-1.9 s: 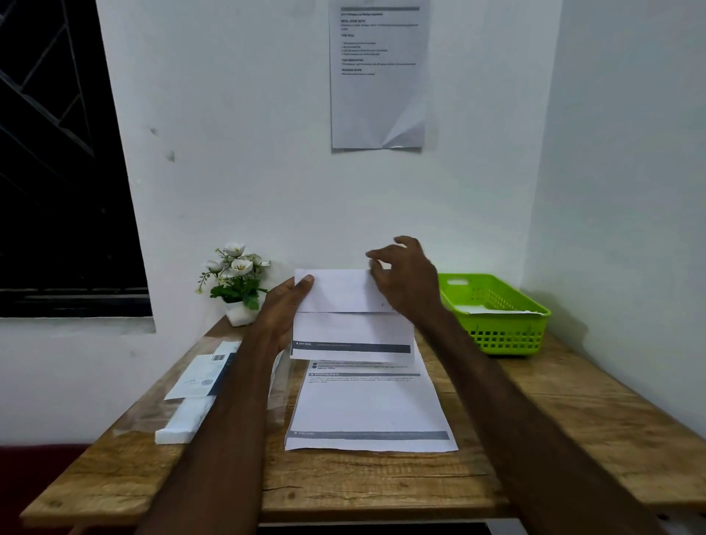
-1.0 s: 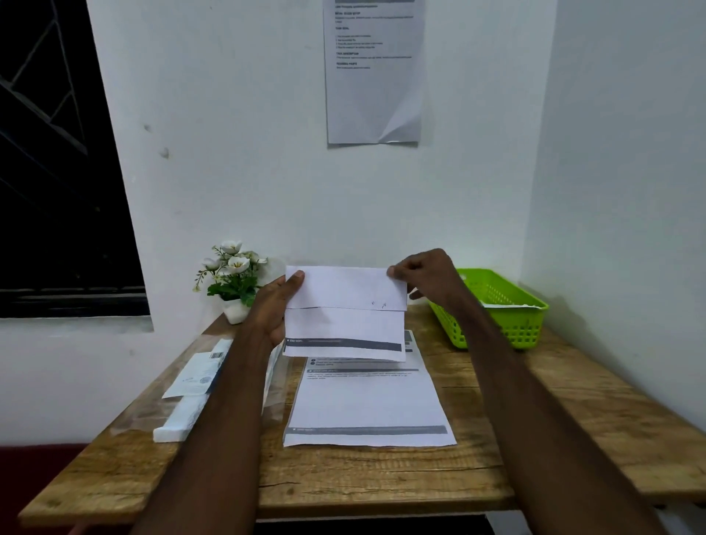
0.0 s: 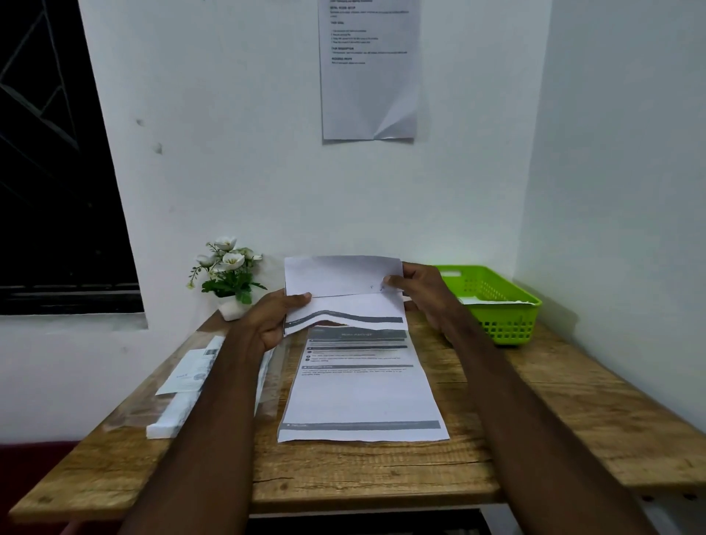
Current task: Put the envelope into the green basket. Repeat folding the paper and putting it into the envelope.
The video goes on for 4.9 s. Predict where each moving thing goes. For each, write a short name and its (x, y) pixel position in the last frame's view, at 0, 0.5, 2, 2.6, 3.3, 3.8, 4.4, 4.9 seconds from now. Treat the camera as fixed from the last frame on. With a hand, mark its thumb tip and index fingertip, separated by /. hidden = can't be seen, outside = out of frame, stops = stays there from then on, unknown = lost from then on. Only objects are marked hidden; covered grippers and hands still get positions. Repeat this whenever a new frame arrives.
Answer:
folded printed paper sheet: (344, 292) (341, 296) (342, 303) (345, 309) (352, 353) stops
left hand: (309, 300)/(314, 296) (279, 271)/(313, 288) (310, 278)/(316, 277) (301, 289)/(305, 299) (312, 345)/(291, 342) (312, 317)/(301, 326) (231, 314)/(222, 329) (229, 314)/(222, 333)
right hand: (387, 282)/(383, 274) (397, 291)/(380, 274) (346, 283)/(346, 286) (391, 291)/(399, 301) (395, 339)/(405, 338) (353, 325)/(361, 333) (223, 411)/(234, 407) (231, 410)/(233, 410)

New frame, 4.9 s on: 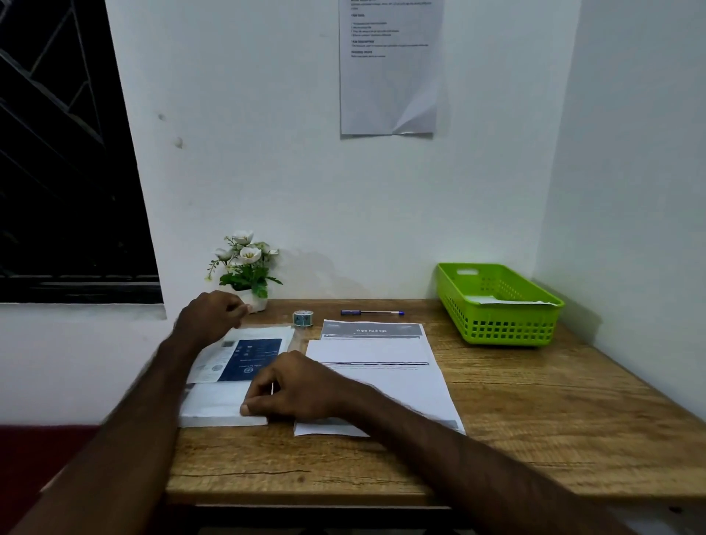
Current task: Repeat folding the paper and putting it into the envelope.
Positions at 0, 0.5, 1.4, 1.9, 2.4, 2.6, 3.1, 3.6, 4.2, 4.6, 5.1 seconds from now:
folded printed paper sheet: (368, 352) (368, 352) (368, 352) (368, 352) (368, 352) (368, 352) (368, 352) (368, 352) (368, 352) (368, 352) (392, 354)
long white envelope: (218, 399) (218, 396) (214, 377) (219, 336) (289, 240) (316, 228) (310, 300) (310, 350) (307, 359) (262, 342) (263, 339)
right hand: (248, 401)/(250, 401) (248, 402)/(254, 398) (248, 356)/(251, 350) (264, 292)/(267, 291) (377, 177)/(376, 186) (397, 182)/(394, 190) (378, 292)/(374, 286) (374, 335)/(362, 338) (359, 349)/(361, 347) (389, 330)/(379, 324) (409, 363)/(404, 326)

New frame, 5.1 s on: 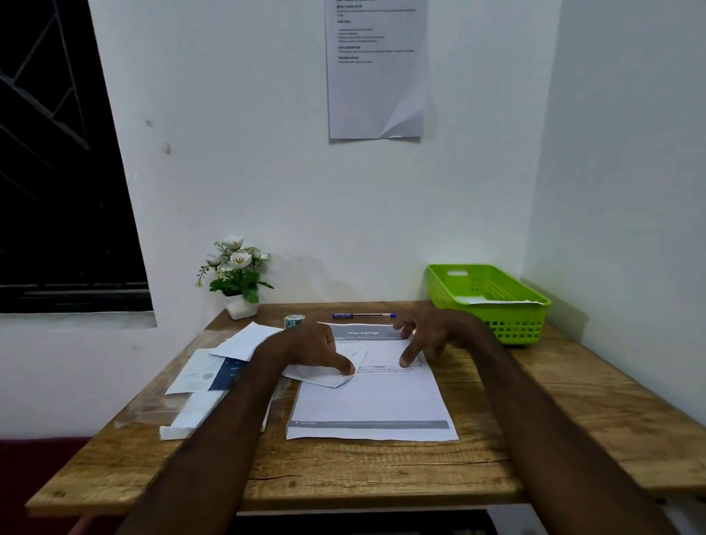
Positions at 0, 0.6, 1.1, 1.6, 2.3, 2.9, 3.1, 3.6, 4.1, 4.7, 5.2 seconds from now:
folded printed paper sheet: (381, 354) (381, 352) (371, 302) (371, 268) (382, 322) (372, 321) (368, 314) (360, 314) (357, 317) hidden hidden
long white envelope: (253, 343) (252, 343) (247, 350) (243, 350) (239, 351) (240, 351) (243, 349) (245, 339) (254, 334) (263, 333) (267, 342)
left hand: (354, 365)/(333, 355) (353, 363)/(332, 356) (342, 340)/(330, 339) (328, 340)/(323, 350) (325, 342)/(318, 357) (325, 337)/(315, 345) (326, 324)/(314, 332) (322, 314)/(315, 321) (334, 318)/(325, 323) (344, 318)/(335, 325) (354, 325)/(343, 333)
right hand: (401, 364)/(395, 327) (397, 347)/(397, 339) (408, 273)/(406, 279) (423, 255)/(419, 257) (434, 286)/(434, 295) (419, 291)/(416, 300) (408, 291)/(403, 301) (394, 302)/(399, 306) (371, 310)/(375, 316) (359, 322)/(368, 328) (365, 322)/(362, 326)

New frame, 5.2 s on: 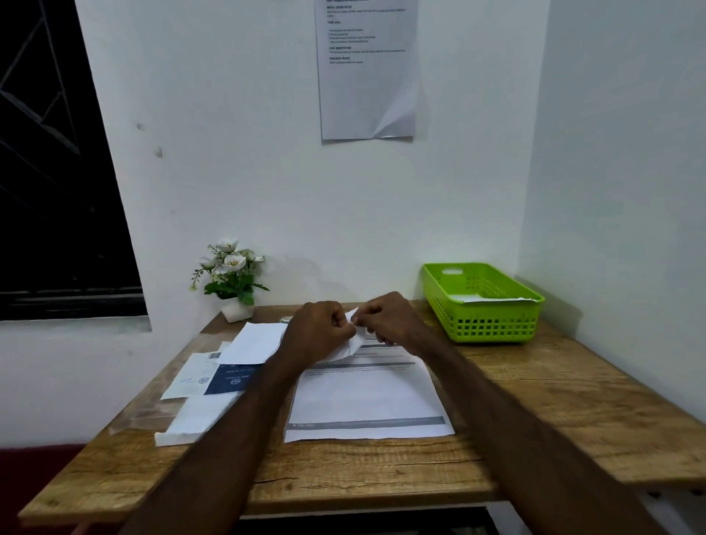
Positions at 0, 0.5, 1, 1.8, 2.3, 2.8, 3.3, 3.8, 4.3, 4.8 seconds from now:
left hand: (350, 325)/(338, 333) (352, 353)/(353, 359) (348, 357)/(348, 359) (355, 360)/(356, 360) (354, 361)/(357, 356) (345, 357)/(343, 359) (349, 361)/(343, 360) (347, 357)/(344, 358) (365, 339)/(360, 340) (352, 317)/(340, 328)
right hand: (361, 323)/(358, 327) (382, 359)/(379, 354) (362, 356)/(374, 355) (360, 346)/(376, 350) (362, 348)/(379, 350) (353, 363)/(381, 354) (362, 346)/(379, 351) (358, 361)/(382, 353) (355, 367)/(380, 357) (351, 354)/(374, 356)

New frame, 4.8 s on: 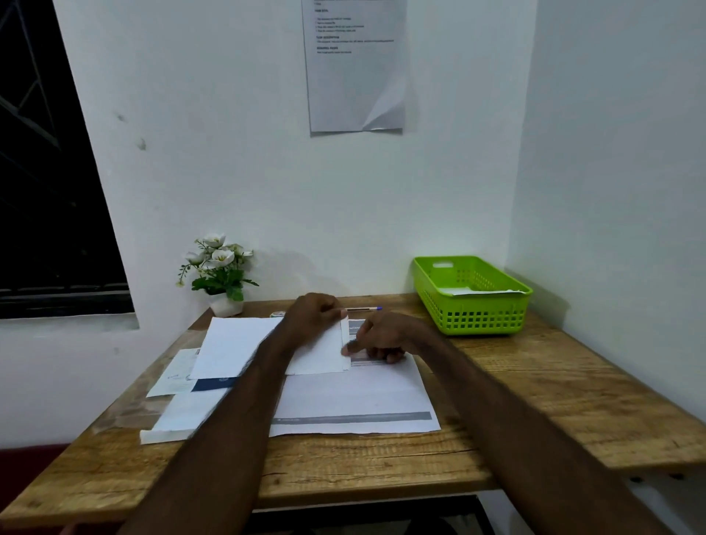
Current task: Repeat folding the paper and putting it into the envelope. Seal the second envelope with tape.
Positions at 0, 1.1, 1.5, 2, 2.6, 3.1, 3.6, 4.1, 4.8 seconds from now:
long white envelope: (247, 346) (240, 329) (290, 297) (338, 366) (337, 383) stops
small roll of printed stamp tape: (278, 314) hidden hidden hidden hidden (285, 319) (291, 306) (331, 292) (337, 290)
left hand: (343, 312)/(330, 323) (318, 273)/(322, 278) (315, 216)/(320, 219) (319, 304)/(302, 312) (310, 335)/(290, 330) (272, 321)/(278, 307) (296, 305)/(288, 309) (324, 288)/(327, 290) (335, 312)/(339, 288)
right hand: (342, 349)/(365, 350) (336, 335)/(342, 341) (357, 271)/(355, 282) (374, 303)/(375, 315) (368, 331)/(354, 322) (368, 331)/(347, 334) (367, 330)/(344, 332) (352, 294)/(348, 284) (346, 288)/(345, 281)

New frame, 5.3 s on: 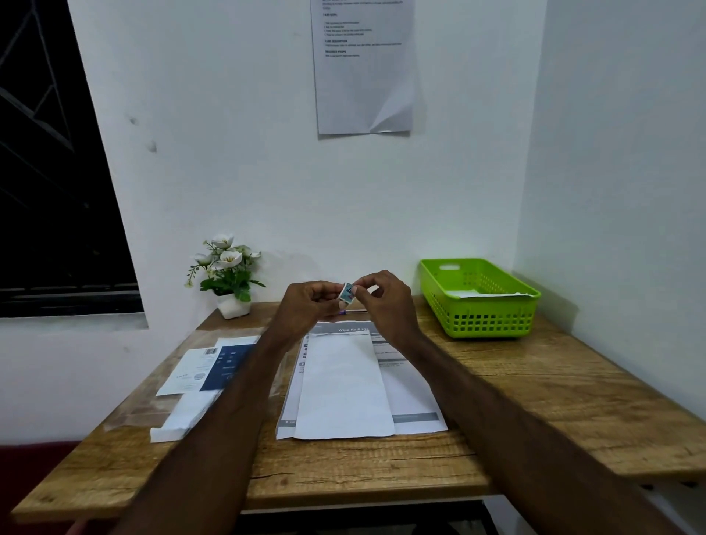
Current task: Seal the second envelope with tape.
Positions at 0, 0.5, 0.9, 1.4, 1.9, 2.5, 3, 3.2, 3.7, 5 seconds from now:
small roll of printed stamp tape: (344, 293) (342, 296) (320, 303) (301, 316) (296, 315) (290, 315) stops
small blue stamp piece: hidden hidden (355, 284) (353, 290) (356, 295) (365, 328) (363, 330) (364, 330) (364, 317) (363, 307)
left hand: (341, 305)/(342, 290) (341, 302)/(342, 292) (324, 303)/(321, 300) (300, 317)/(300, 322) (304, 306)/(308, 299) (334, 332)/(320, 338) (332, 333)/(325, 341) (347, 329)/(335, 337) (349, 308)/(342, 314) (352, 294)/(357, 297)
right hand: (357, 289)/(356, 289) (357, 287)/(357, 288) (363, 282)/(363, 285) (363, 287)/(363, 290) (363, 292)/(363, 295) (374, 329)/(373, 342) (370, 328)/(367, 338) (368, 328)/(366, 339) (374, 309)/(370, 313) (368, 299)/(367, 304)

